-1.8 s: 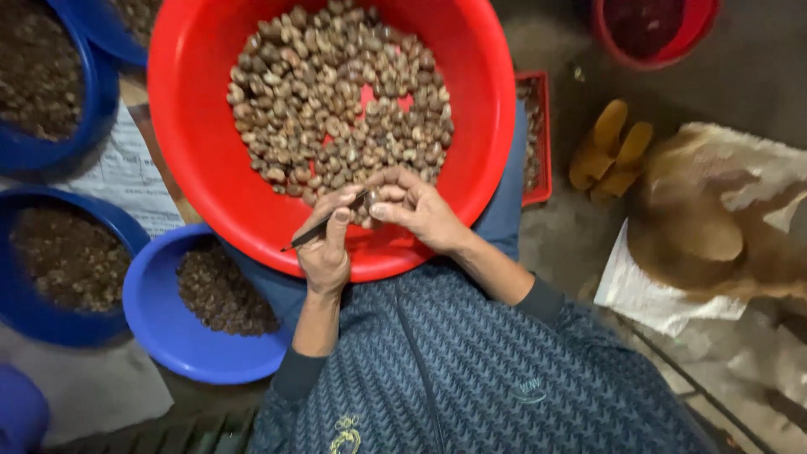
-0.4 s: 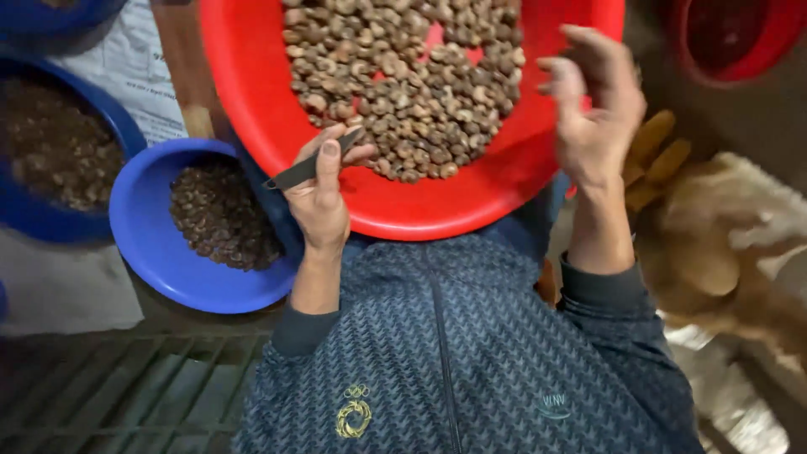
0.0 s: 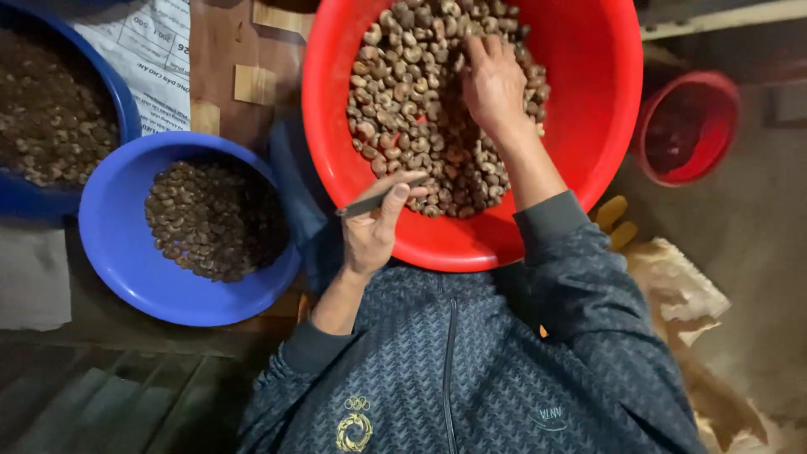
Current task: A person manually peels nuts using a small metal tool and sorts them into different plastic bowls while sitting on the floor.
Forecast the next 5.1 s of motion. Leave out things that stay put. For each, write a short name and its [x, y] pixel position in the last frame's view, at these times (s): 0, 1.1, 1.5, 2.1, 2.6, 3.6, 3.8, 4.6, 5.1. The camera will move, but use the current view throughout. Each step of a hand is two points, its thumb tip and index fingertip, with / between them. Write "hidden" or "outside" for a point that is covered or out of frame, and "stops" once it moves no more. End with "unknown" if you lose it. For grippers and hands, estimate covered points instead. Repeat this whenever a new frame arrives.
small metal peeling knife: [378, 199] [438, 191] [430, 186] [427, 187] [426, 187] [427, 195] [423, 193] [420, 191] [431, 180]
brown cashew nut: hidden [475, 176] [473, 183] [472, 185] [467, 185] [469, 185] [466, 186] [471, 188] [624, 230]
left hand: [406, 190]/[417, 175] [465, 185]/[476, 176] [455, 181]/[465, 171] [454, 185]/[462, 175] [452, 187]/[459, 181] [455, 192]/[466, 185] [452, 186]/[462, 179] [443, 188]/[451, 180] [452, 174]/[461, 170]
right hand: [476, 68]/[472, 35] [469, 186]/[484, 157] [471, 193]/[483, 167] [467, 196]/[477, 174] [464, 196]/[470, 177] [469, 199]/[477, 177] [463, 199]/[472, 177] [470, 200]/[477, 180] [615, 217]/[621, 216]

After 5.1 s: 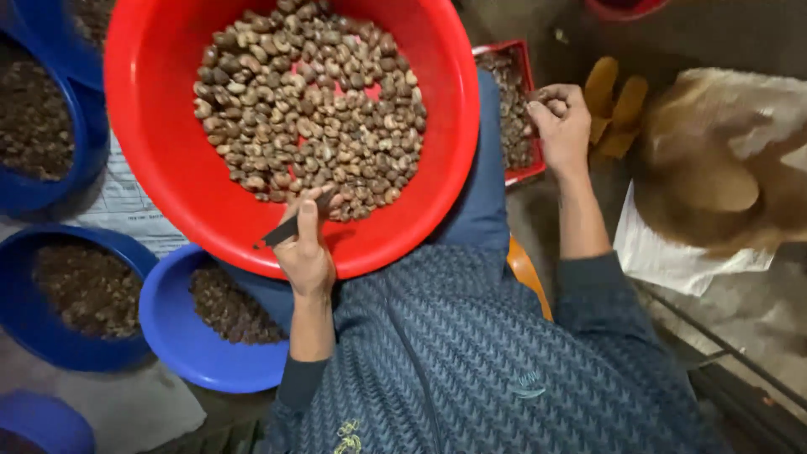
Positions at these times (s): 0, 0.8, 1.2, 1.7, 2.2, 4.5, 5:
small metal peeling knife: [295, 222] [289, 224] [281, 233] [282, 240] [301, 219] [296, 190] [292, 192]
brown cashew nut: hidden hidden hidden [338, 124] [344, 175] hidden hidden
left hand: [309, 204]/[318, 192] [304, 205]/[314, 190] [294, 214]/[307, 198] [290, 220]/[302, 204] [326, 197]/[333, 179] [293, 177]/[311, 169] [292, 179]/[310, 169]
right hand: [533, 103]/[542, 96] [455, 51]/[450, 23] [350, 28]/[342, 15] [331, 135]/[335, 117] [354, 190]/[339, 174] unknown

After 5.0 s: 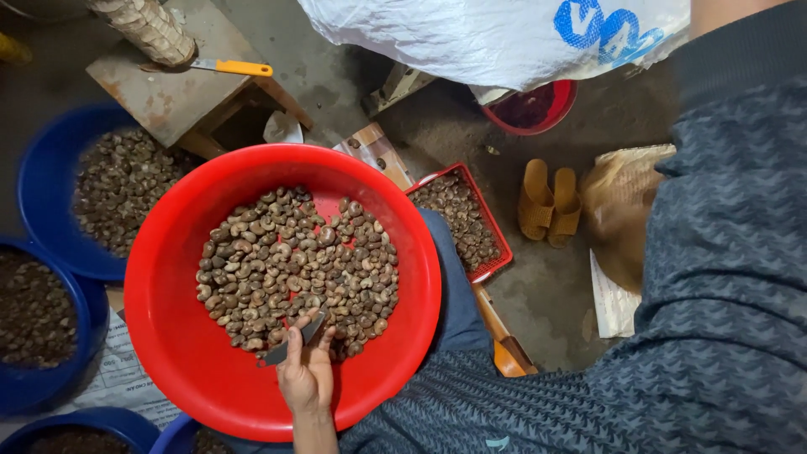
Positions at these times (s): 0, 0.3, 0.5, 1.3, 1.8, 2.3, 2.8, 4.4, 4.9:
small metal peeling knife: [294, 343] [292, 343] [293, 344] [302, 359] [285, 377] [282, 386] [271, 395] hidden hidden
brown cashew nut: hidden hidden hidden [336, 342] [324, 342] [316, 341] [319, 339] [359, 311] [362, 311]
left hand: [292, 331]/[306, 320] [292, 331]/[307, 319] [294, 331]/[308, 320] [303, 347]/[311, 339] [292, 358]/[305, 343] [299, 366]/[305, 354] [290, 370]/[298, 356] unknown

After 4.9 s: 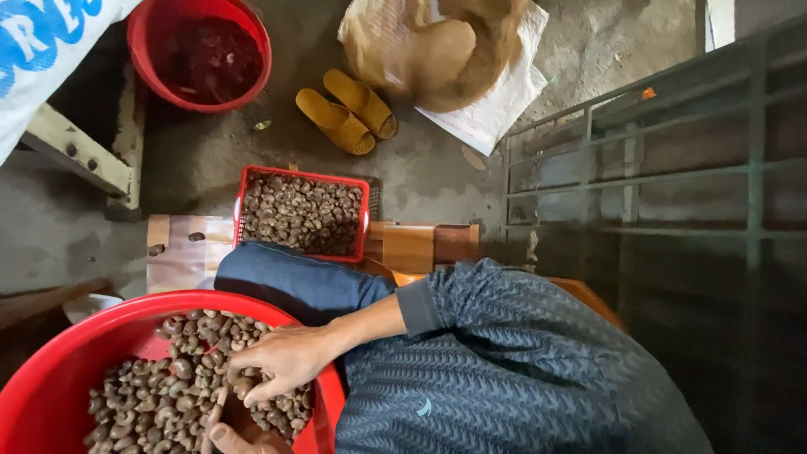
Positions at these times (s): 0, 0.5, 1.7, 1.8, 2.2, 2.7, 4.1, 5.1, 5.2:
small metal peeling knife: hidden [225, 426] [240, 447] [248, 452] outside outside outside outside outside
brown cashew nut: hidden hidden hidden hidden hidden hidden [229, 438] [248, 436] [253, 432]
right hand: [254, 401]/[242, 383] [249, 389]/[235, 385] [258, 380]/[256, 386] [260, 385]/[259, 389] [279, 210]/[274, 203] [262, 223]/[252, 213] [236, 434]/[216, 431] [261, 434]/[240, 432] [261, 428]/[243, 425]

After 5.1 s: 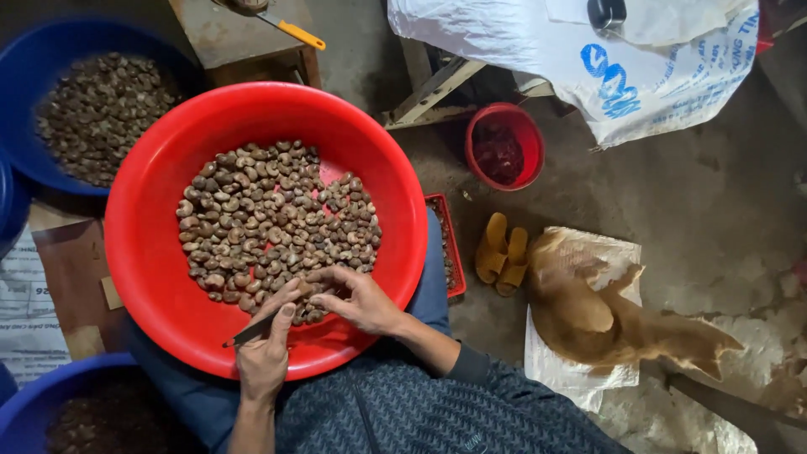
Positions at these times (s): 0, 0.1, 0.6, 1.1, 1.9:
right hand: [319, 302]/[308, 281] [319, 299]/[309, 280] [305, 297]/[299, 275] stops

